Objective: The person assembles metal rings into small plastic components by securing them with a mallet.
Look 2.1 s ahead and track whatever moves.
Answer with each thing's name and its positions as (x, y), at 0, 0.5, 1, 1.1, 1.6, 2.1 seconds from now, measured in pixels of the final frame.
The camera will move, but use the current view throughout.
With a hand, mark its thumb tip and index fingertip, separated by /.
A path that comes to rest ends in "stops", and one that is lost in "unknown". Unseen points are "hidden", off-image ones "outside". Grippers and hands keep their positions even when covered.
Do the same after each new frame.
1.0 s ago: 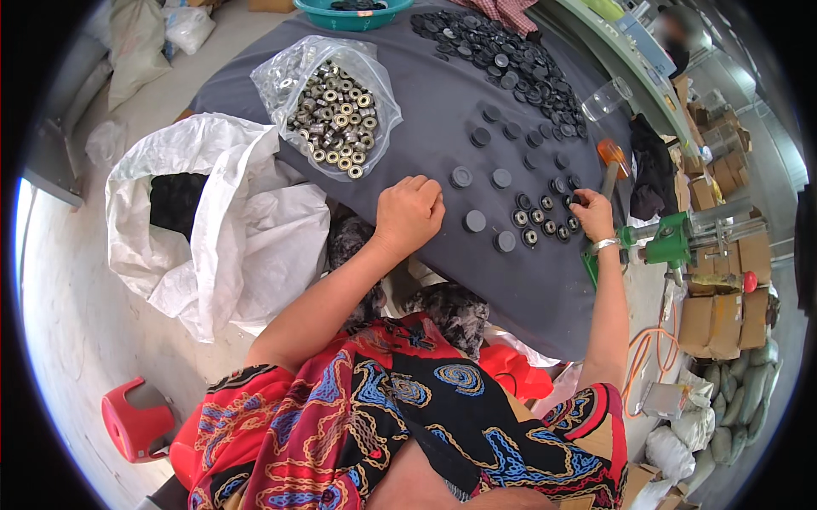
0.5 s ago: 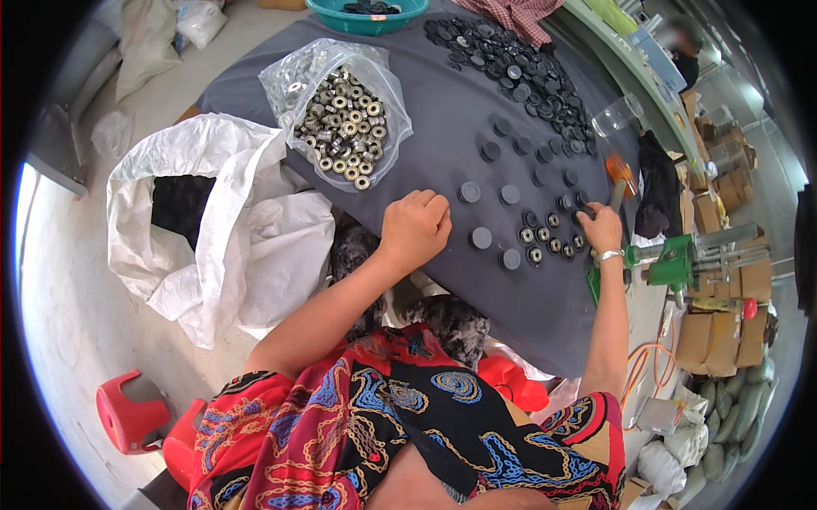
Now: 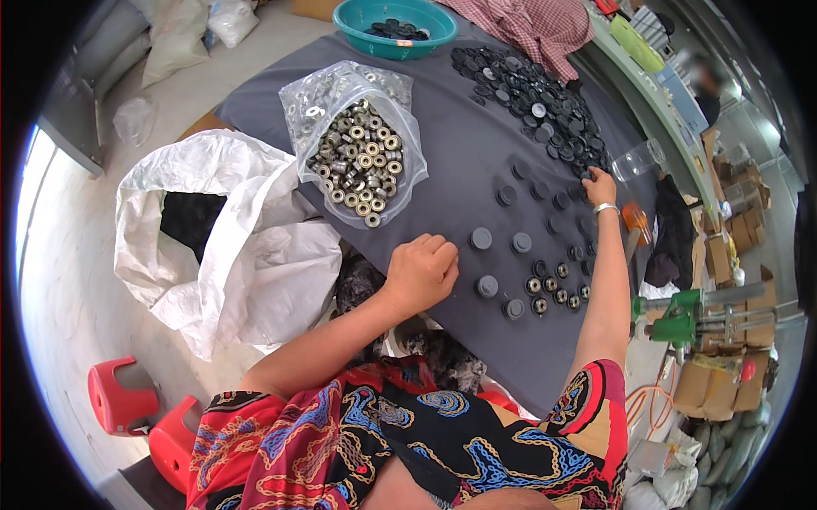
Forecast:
black plastic cap: (588, 175) (599, 182) (610, 209) (608, 196) hidden hidden
black plastic cap: hidden hidden hidden hidden (583, 167) (600, 201)
right hand: (584, 181)/(589, 169) (604, 176)/(601, 173) (605, 202)/(609, 202) (599, 196)/(608, 193) (579, 169)/(587, 169) (605, 203)/(599, 196)

